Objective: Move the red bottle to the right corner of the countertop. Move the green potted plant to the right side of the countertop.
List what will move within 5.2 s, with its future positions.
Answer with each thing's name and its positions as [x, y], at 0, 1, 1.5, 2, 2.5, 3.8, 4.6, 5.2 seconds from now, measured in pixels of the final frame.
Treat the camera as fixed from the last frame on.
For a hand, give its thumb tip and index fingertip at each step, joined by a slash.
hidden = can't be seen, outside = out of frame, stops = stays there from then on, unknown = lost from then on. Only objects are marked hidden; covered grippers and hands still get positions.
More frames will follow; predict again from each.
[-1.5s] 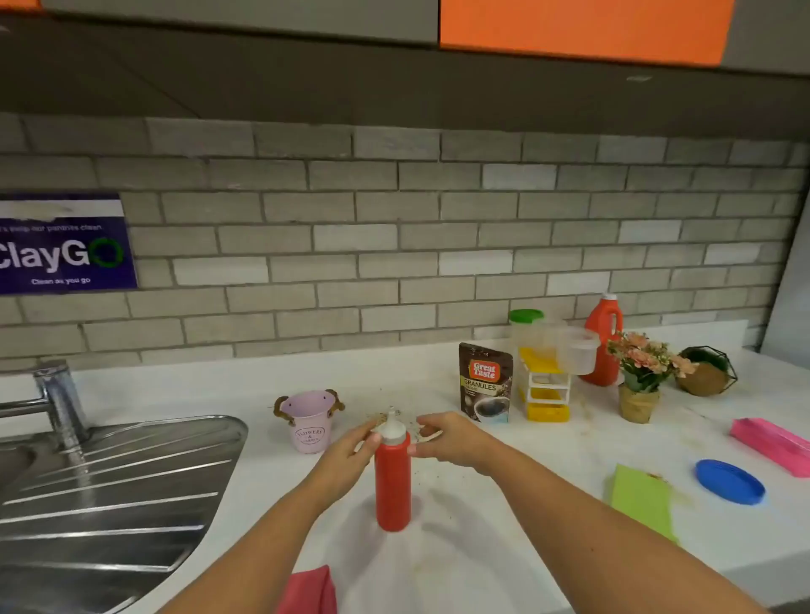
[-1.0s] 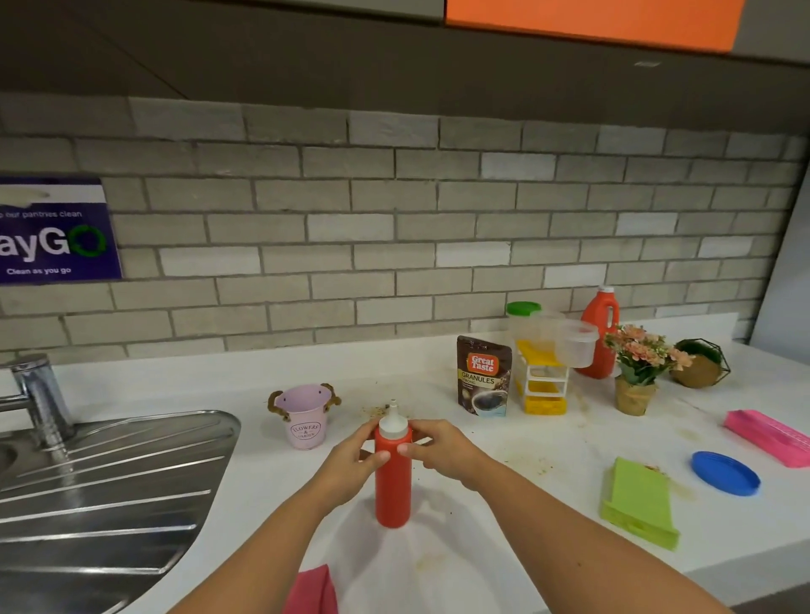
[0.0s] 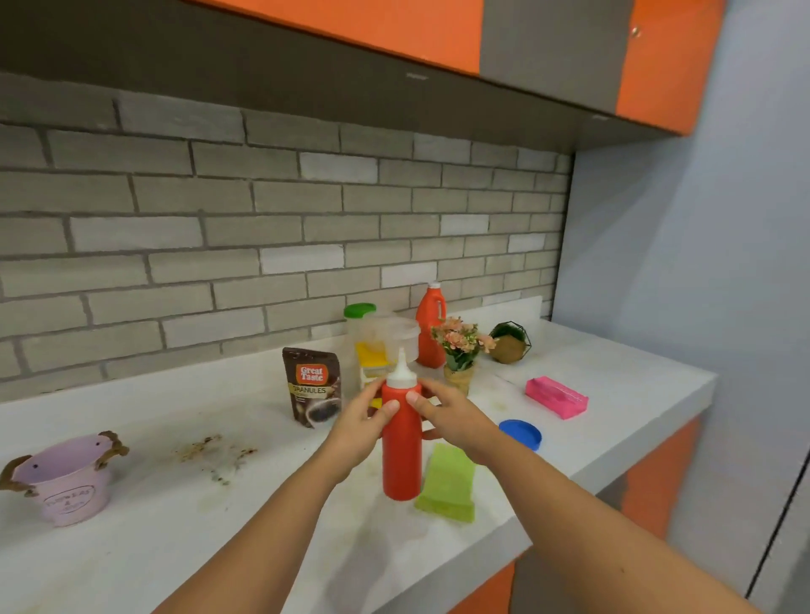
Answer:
red squeeze bottle with white nozzle: [402, 438] [593, 353] [616, 331] [599, 319] [579, 311] [541, 308] stops
left hand: [396, 398]/[388, 372] [603, 320]/[593, 306] [625, 301]/[617, 291] [608, 292]/[602, 287] [587, 287]/[583, 282] [542, 284]/[543, 289] [534, 284]/[526, 284] [516, 321]/[496, 325]
right hand: [407, 392]/[401, 383] [612, 315]/[603, 314] [633, 298]/[624, 298] [615, 289]/[607, 290] [590, 285]/[583, 286] [552, 292]/[546, 286] [538, 301]/[530, 299] [525, 329]/[513, 332]

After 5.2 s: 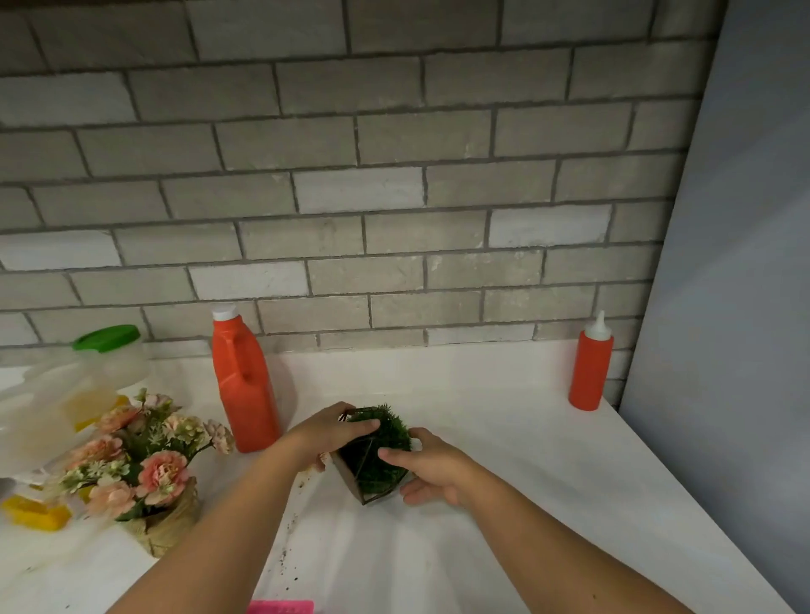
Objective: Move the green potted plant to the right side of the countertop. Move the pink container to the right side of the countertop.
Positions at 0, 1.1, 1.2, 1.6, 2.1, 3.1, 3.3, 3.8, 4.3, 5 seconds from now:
green plant in geometric wire pot: [373, 453] [522, 378] [530, 381] [536, 391] stops
pink plastic basket container: [281, 606] [281, 606] [281, 606] [281, 606] [281, 606] [281, 606] [281, 606] outside outside [555, 494]
left hand: [380, 419]/[361, 409] [510, 376]/[494, 360] [520, 380]/[504, 363] [519, 383]/[502, 369] [512, 387]/[497, 370] [337, 518]/[343, 510] [245, 575]/[255, 570] outside outside/[266, 600] [535, 492]/[528, 487]
right hand: [376, 448]/[401, 431] [531, 384]/[535, 372] [538, 387]/[541, 376] [543, 396]/[546, 384] [554, 384]/[557, 364] [388, 518]/[391, 510] [325, 600]/[338, 582] outside outside [613, 526]/[600, 499]

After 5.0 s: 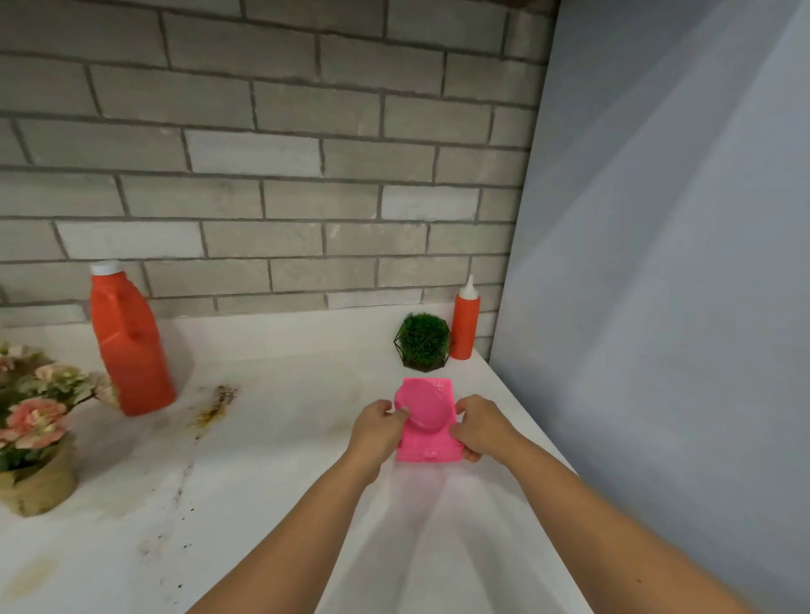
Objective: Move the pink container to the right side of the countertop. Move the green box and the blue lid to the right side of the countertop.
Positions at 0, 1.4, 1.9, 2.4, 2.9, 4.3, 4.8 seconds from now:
pink plastic basket container: [428, 419] [475, 379] stops
lime green plastic basket box: outside outside outside outside outside outside [251, 520]
round blue lid: outside outside outside outside outside outside [328, 555]
left hand: [405, 409]/[403, 409] [454, 371]/[459, 369] [392, 378]/[400, 376] [172, 477]/[191, 474] outside outside [251, 543]/[234, 466]
right hand: [461, 427]/[456, 413] [502, 373]/[501, 375] [433, 367]/[426, 371] [235, 449]/[230, 453] outside outside [282, 587]/[307, 496]

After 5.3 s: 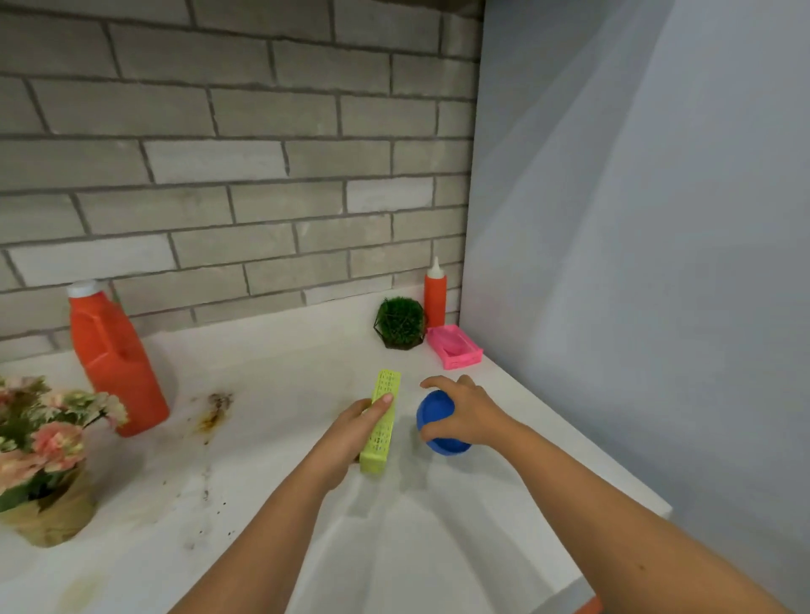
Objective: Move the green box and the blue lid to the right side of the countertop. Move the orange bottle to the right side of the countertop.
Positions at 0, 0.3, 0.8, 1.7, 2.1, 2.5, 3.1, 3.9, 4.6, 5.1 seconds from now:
lime green plastic basket box: [381, 422] [409, 400] [417, 384] [418, 375] [424, 373] [432, 370] stops
round blue lid: [440, 422] [448, 368] [415, 364] [419, 355] stops
orange jug bottle with white cap: [118, 362] [118, 362] [118, 362] [118, 362] [118, 362] [118, 362] [118, 362] [128, 361] [374, 309] [482, 314]
left hand: [391, 392]/[385, 402] [397, 371]/[421, 382] [403, 361]/[433, 363] [393, 355]/[406, 358] [393, 354]/[393, 361] [350, 351]/[354, 352] [152, 327]/[127, 329] [110, 301]/[106, 310] [362, 228]/[373, 251] [476, 258]/[486, 274]
right hand: [419, 432]/[419, 385] [430, 360]/[449, 348] [410, 364]/[433, 368] [440, 398]/[433, 380] [447, 390]/[437, 378] [404, 368]/[395, 359] [282, 368]/[281, 359] [302, 367]/[302, 362] [350, 336]/[402, 280] [465, 341]/[503, 293]

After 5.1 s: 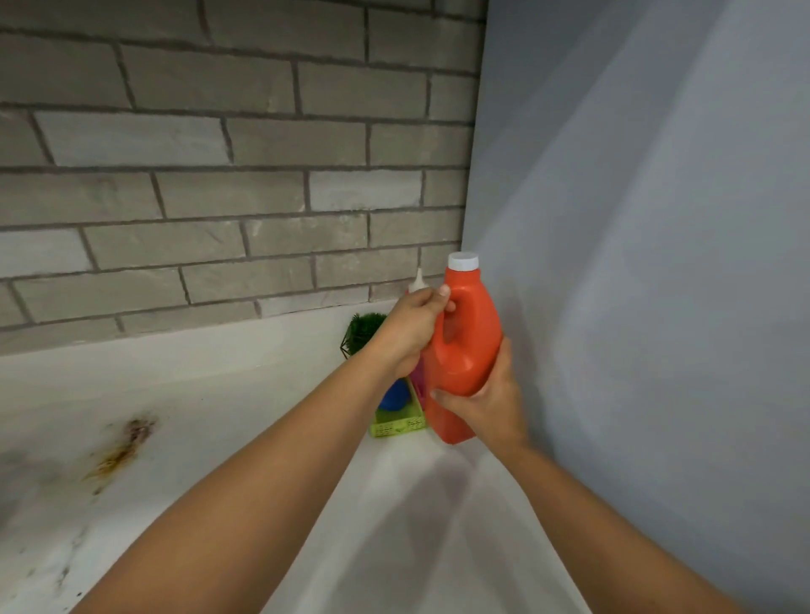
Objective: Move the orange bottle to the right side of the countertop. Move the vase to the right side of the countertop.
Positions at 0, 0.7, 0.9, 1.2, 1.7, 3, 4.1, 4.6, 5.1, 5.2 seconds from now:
orange jug bottle with white cap: [461, 351] [470, 366] stops
small vase of peach flowers: outside outside outside outside outside outside [395, 419] [526, 445] [528, 435] [527, 435]
left hand: [447, 284]/[457, 308] [464, 312]/[475, 327] [452, 316]/[464, 326] [378, 323]/[388, 328] outside outside [382, 470]/[380, 428] [501, 488]/[496, 451] [495, 477]/[494, 444] [495, 474]/[493, 446]
right hand: [425, 393]/[486, 329] [434, 406]/[498, 347] [442, 394]/[508, 341] [406, 363]/[455, 323] [38, 467]/[85, 411] outside [388, 471]/[397, 429] [510, 506]/[519, 463] [511, 491]/[519, 459] [510, 490]/[517, 461]

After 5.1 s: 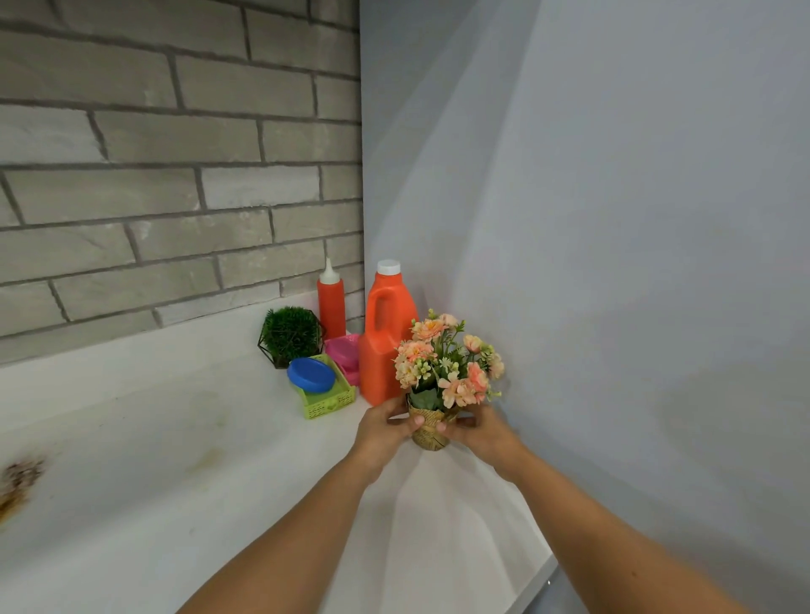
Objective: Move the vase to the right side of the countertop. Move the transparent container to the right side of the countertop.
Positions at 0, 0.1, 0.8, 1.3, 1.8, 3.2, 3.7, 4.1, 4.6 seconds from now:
bunch of transparent containers with a green lid: outside outside outside outside outside outside [235, 560] [340, 494] [374, 456]
left hand: [422, 421]/[417, 396] [421, 419]/[416, 398] [283, 434]/[287, 430] outside unknown
right hand: [436, 427]/[438, 403] [435, 427]/[437, 404] [323, 480]/[337, 491] outside outside outside [244, 527]/[274, 534] [364, 480]/[378, 480] [433, 450]/[439, 438]

